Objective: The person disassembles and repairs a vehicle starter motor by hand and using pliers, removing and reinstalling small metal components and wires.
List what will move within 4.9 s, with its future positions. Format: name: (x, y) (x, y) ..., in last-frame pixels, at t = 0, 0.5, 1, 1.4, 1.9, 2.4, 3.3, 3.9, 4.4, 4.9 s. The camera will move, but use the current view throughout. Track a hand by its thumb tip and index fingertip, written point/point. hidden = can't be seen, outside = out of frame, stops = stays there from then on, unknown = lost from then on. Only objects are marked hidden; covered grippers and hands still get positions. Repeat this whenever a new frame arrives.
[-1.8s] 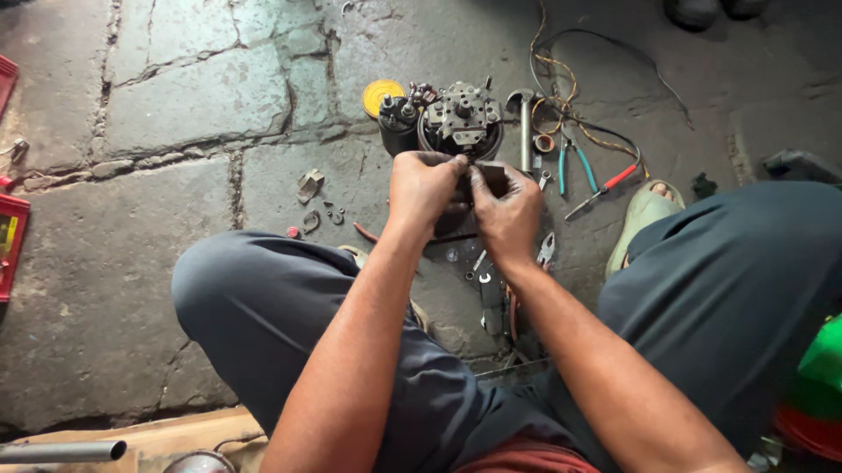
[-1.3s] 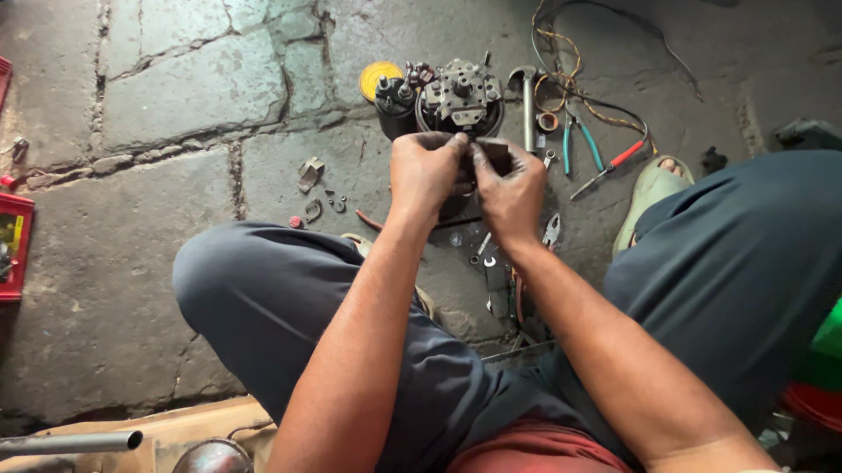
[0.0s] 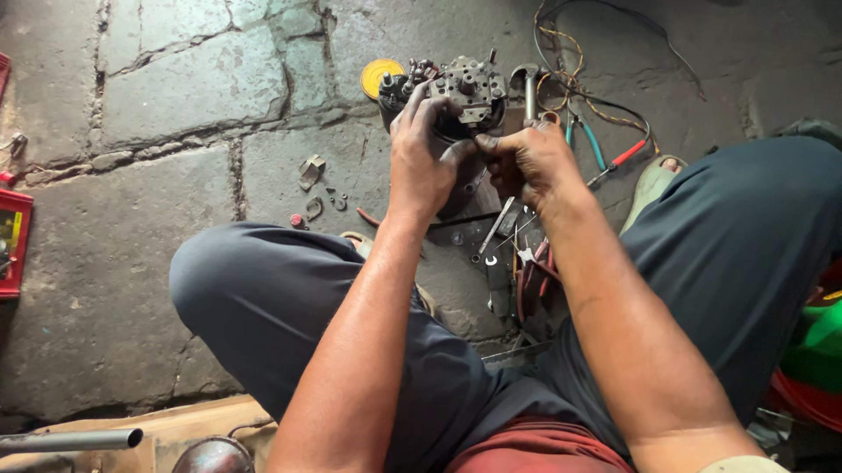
flat steel strip: (500, 158) (504, 159) (496, 181) (495, 177) (492, 176) (483, 166) (475, 170) (477, 158) (469, 153) (479, 158)
left hand: (469, 148)/(447, 101) (468, 139)/(450, 98) (462, 138)/(446, 95) (462, 138)/(445, 96) (463, 140)/(448, 96) (460, 138)/(450, 97) (444, 132)/(448, 84) (478, 163)/(491, 195) (473, 154)/(489, 171) (486, 157)/(495, 175)
right hand: (480, 140)/(494, 148) (499, 136)/(490, 148) (489, 146)/(475, 164) (490, 142)/(477, 159) (484, 140)/(473, 156) (481, 132)/(470, 158) (475, 128)/(462, 141) (475, 130)/(467, 149) (471, 129)/(458, 144) (480, 134)/(471, 149)

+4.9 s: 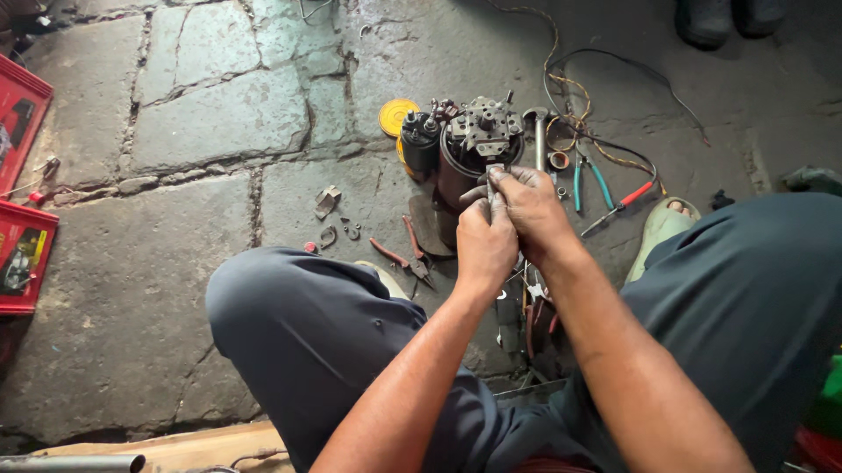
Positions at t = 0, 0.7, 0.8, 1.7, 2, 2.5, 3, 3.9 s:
flat steel strip: (493, 194) (497, 191) (496, 189) hidden hidden hidden hidden (482, 274)
left hand: (498, 193)/(506, 208) (500, 190)/(508, 213) (500, 189)/(508, 212) (508, 246)/(501, 245) (516, 281)/(506, 271) (516, 279)/(510, 273) (494, 297)/(491, 292) (498, 188)/(500, 165)
right hand: (492, 171)/(484, 185) (518, 153)/(521, 178) (518, 149)/(519, 166) (476, 180)/(491, 166) (477, 174)/(489, 167) (489, 173)/(493, 165) (492, 177)/(497, 180) (511, 178)/(502, 191)

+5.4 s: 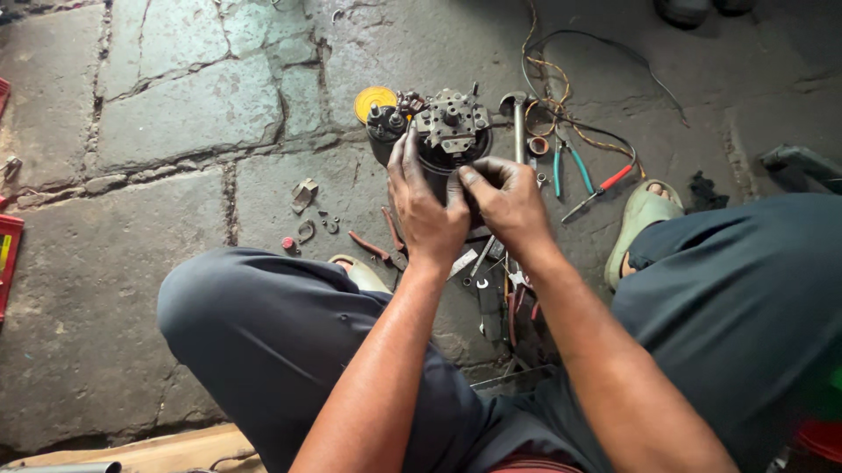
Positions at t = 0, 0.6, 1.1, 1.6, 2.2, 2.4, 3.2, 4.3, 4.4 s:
starter motor: (441, 138) (441, 138) (441, 138) (441, 138) (457, 144) (455, 145) (447, 142) (442, 138) (440, 138)
left hand: (456, 174)/(406, 128) (464, 170)/(414, 124) (462, 171)/(407, 131) (465, 177)/(418, 105) (465, 168)/(428, 96) (470, 171)/(426, 102) (459, 165)/(436, 132) stops
right hand: (465, 168)/(460, 177) (475, 161)/(476, 177) (529, 149)/(521, 165) (478, 195)/(504, 149) (459, 186)/(500, 128) (465, 185)/(493, 133) (483, 176)/(496, 139) (467, 161)/(470, 150) (467, 160)/(469, 150)

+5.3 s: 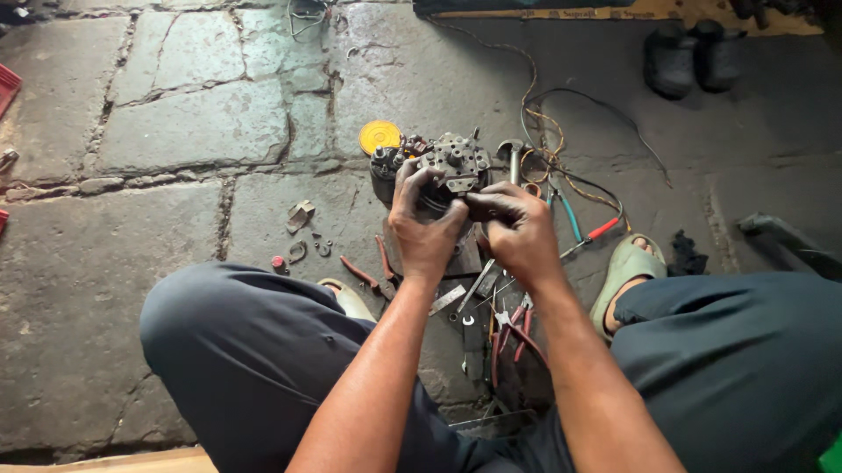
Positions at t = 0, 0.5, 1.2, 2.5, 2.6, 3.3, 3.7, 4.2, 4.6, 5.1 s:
red-handled long-nose pliers: (509, 336) (504, 330) (504, 277) (491, 259) (491, 259) (485, 258) (483, 258) (477, 258) stops
right hand: (499, 217)/(476, 194) (496, 332)/(529, 322) (507, 268)/(501, 283) (507, 237)/(486, 270) (506, 236)/(486, 269) (499, 239)/(486, 270) (495, 237)/(492, 277) (496, 231)/(484, 270) (494, 232)/(483, 262) (502, 236)/(481, 258)

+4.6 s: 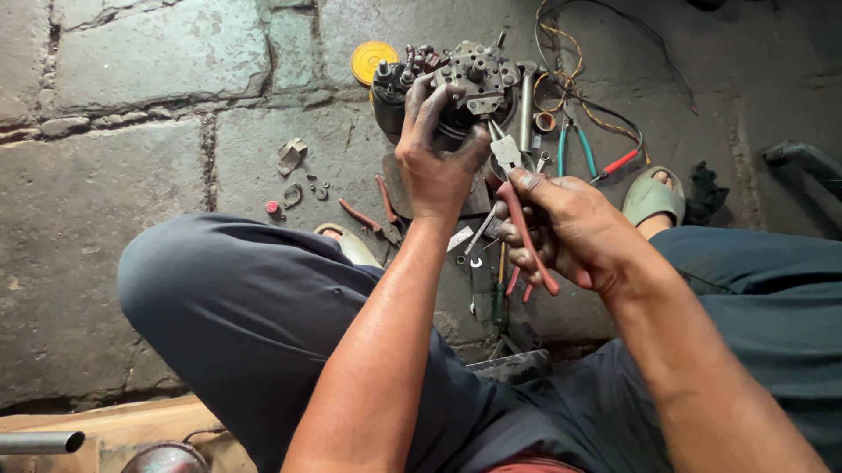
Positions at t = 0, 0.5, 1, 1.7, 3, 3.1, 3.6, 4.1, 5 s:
flat steel strip: (459, 238) (459, 238) (459, 238) (459, 238) (459, 238) (459, 238) (459, 238) (487, 221) (539, 188)
red-handled long-nose pliers: (521, 194) (520, 197) (533, 232) (520, 235) (558, 284) (545, 289) stops
right hand: (519, 170)/(504, 204) (527, 174)/(501, 200) (555, 205)/(503, 233) (529, 216)/(504, 243) (543, 264)/(543, 279) (536, 268)/(545, 274) (481, 261)/(482, 264) (451, 244)/(451, 234) (519, 190)/(526, 191)

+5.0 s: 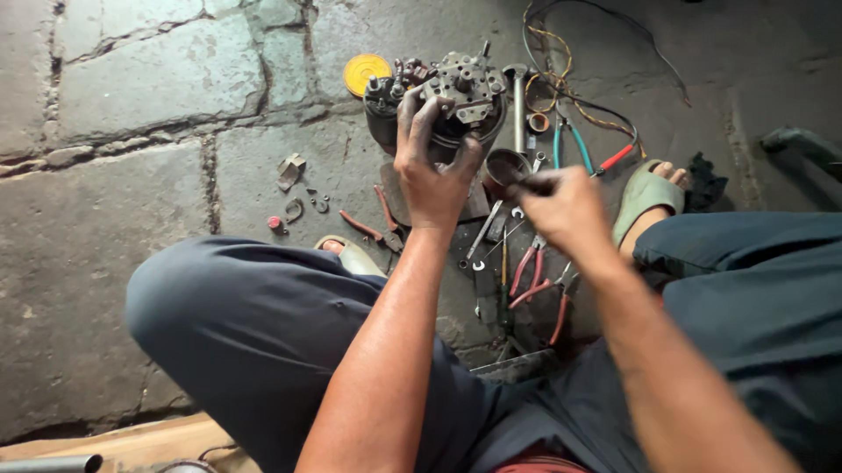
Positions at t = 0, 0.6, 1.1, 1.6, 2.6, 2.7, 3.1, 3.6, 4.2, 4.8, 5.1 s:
flat steel strip: (529, 187) (505, 168) (499, 154) (495, 147) (509, 141) (511, 148) (531, 144) (516, 258) (478, 259) stops
red-handled long-nose pliers: (553, 293) (553, 293) (553, 293) (553, 293) (553, 293) (553, 293) (553, 293) (553, 293) (554, 286) (525, 168) (473, 197)
right hand: (511, 189)/(518, 190) (501, 151)/(494, 173) (490, 146)/(487, 172) (486, 149)/(483, 176) (492, 144)/(491, 169) (496, 145)/(496, 168) (515, 144)/(513, 165) (517, 257)/(523, 258) (533, 286)/(536, 287) (550, 180)/(539, 162) (556, 179)/(512, 201)

